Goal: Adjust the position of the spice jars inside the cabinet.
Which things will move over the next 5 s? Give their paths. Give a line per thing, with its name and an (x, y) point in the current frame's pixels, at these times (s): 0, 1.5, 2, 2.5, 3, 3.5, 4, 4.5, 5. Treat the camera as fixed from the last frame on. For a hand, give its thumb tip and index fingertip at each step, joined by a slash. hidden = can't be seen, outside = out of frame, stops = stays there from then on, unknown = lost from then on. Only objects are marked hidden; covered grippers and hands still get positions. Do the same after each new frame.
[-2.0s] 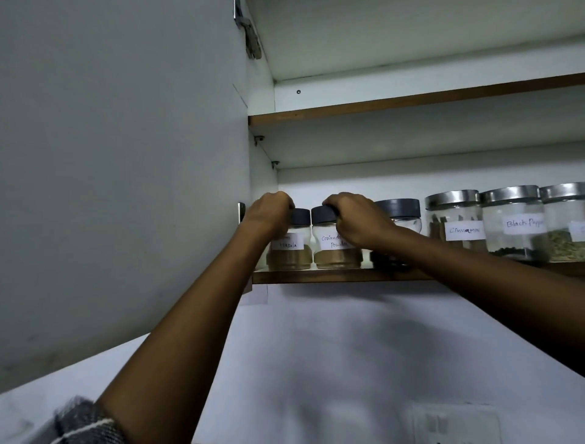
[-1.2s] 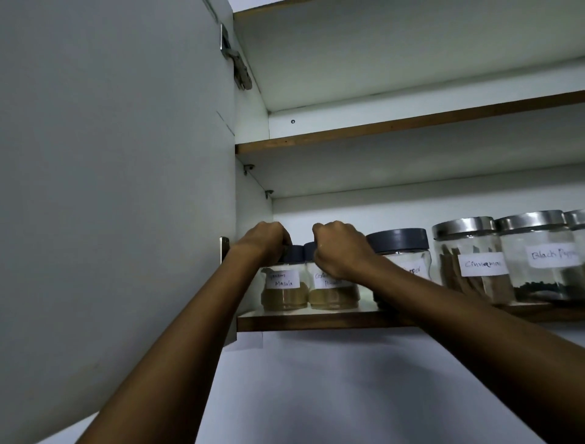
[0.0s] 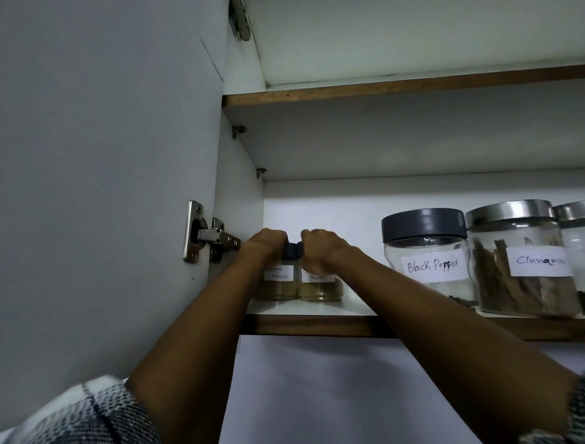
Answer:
black pepper jar with dark lid: (430, 261) (430, 261) (430, 261) (430, 261) (437, 263) (428, 262) (406, 266) (379, 269) (368, 272)
cinnamon jar with steel lid: (522, 259) (522, 259) (522, 259) (522, 259) (530, 260) (524, 259) (476, 262) (433, 265) (412, 270)
left hand: (276, 251)/(283, 246) (299, 208)/(304, 189) (369, 143)/(373, 133) (455, 184)/(444, 188) (425, 214)/(420, 223) (419, 212)/(424, 217) (393, 223)/(401, 231) (365, 238)/(383, 238) (366, 258)/(371, 237)
right hand: (303, 259)/(306, 246) (296, 219)/(297, 197) (400, 130)/(392, 131) outside/(530, 176) outside/(540, 215) (568, 204)/(523, 205) (511, 211)/(483, 219) (461, 228)/(452, 237) (429, 248)/(427, 250)

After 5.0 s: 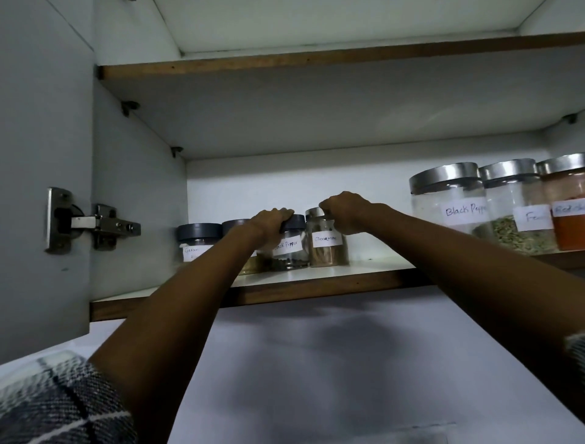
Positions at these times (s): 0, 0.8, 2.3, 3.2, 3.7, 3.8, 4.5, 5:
black pepper jar with steel lid: (452, 207) (452, 207) (466, 216) (397, 228) (371, 232) (368, 233) (368, 237) (390, 228)
fennel jar with steel lid: (519, 208) (519, 208) (511, 212) (435, 224) (404, 229) (401, 229) (393, 234) (394, 241)
left hand: (284, 231)/(291, 211) (308, 209)/(311, 189) (461, 167)/(454, 157) (369, 209)/(390, 187) (352, 221)/(366, 195) (352, 223)/(364, 197) (344, 232)/(363, 195) (382, 219)/(387, 207)
right hand: (339, 217)/(334, 219) (326, 215)/(314, 211) (577, 195)/(523, 162) (474, 203)/(451, 186) (436, 212)/(418, 200) (433, 214)/(415, 202) (426, 224)/(405, 199) (434, 217)/(418, 215)

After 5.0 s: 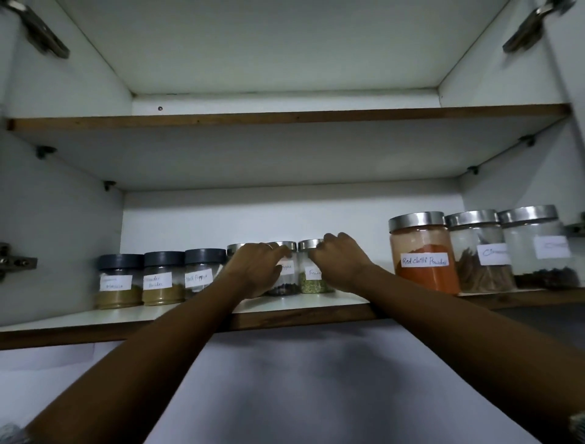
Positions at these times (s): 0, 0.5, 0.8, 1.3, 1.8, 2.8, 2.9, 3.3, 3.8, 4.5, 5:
red chilli powder jar: (423, 255) (423, 255) (423, 255) (437, 259) (418, 259) (363, 265) (360, 266) (357, 268) (366, 259) stops
cinnamon jar with steel lid: (479, 252) (479, 252) (479, 252) (500, 254) (480, 255) (402, 262) (398, 264) (392, 266) (409, 262) stops
left hand: (281, 259)/(291, 247) (326, 227)/(333, 222) (403, 208)/(411, 187) (428, 222)/(427, 188) (397, 222)/(408, 215) (361, 235)/(363, 226) (358, 236)/(361, 228) (341, 258)/(357, 229) (370, 245)/(372, 226) (501, 225)/(498, 190) (541, 234)/(529, 196)
right hand: (327, 259)/(317, 256) (390, 226)/(392, 235) (471, 212)/(459, 195) (531, 232)/(494, 211) (499, 238)/(470, 222) (409, 252)/(392, 233) (404, 254)/(390, 237) (399, 260)/(381, 237) (401, 250)/(380, 235) (541, 213)/(514, 193) (578, 234)/(534, 206)

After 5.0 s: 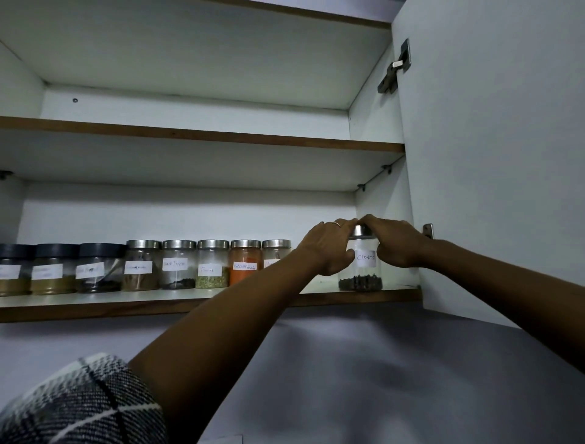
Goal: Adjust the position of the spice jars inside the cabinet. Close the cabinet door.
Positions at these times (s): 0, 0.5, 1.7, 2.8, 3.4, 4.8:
cloves jar with steel lid: (360, 259) (345, 260) (311, 266) stops
wooden cabinet door with white scuff: (498, 160) (498, 160) (498, 160) (498, 160) (498, 160) (541, 108)
left hand: (352, 247)/(355, 216) (328, 234)/(335, 222) (283, 256)/(299, 231) (279, 259)/(278, 263) (292, 246)/(285, 259) unknown
right hand: (379, 248)/(359, 223) (365, 247)/(344, 229) (315, 255)/(305, 240) (279, 261)/(281, 248) (297, 233)/(291, 226) outside

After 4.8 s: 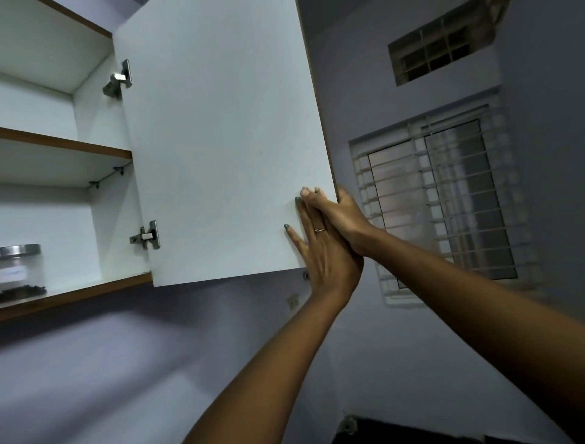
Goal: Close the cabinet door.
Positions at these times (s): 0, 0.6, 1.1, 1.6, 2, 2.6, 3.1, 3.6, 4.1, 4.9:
wooden cabinet door with white scuff: (229, 142) (225, 132) (177, 115) (55, 131) (17, 150) (12, 169) outside (6, 145) stops
right hand: (302, 193)/(313, 189) (286, 186)/(292, 185) (165, 209)/(163, 174) outside outside outside outside outside unknown

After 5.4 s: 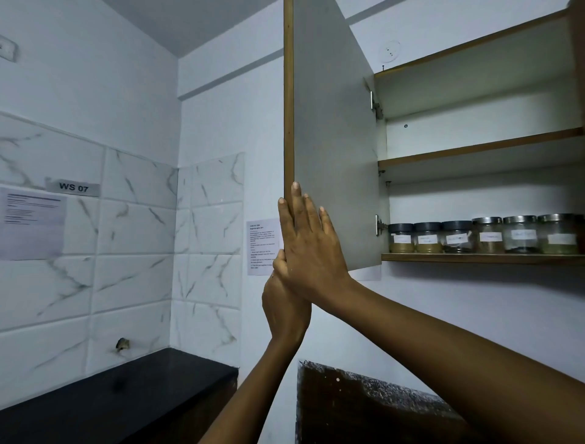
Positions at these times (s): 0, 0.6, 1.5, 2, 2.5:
plain wooden cabinet door: (331, 146) (368, 136) (442, 142) (434, 151) (424, 154)
left hand: (299, 265)/(287, 252) (396, 279)/(382, 268) outside outside outside
right hand: (279, 248)/(285, 195) (377, 255)/(363, 207) outside outside outside

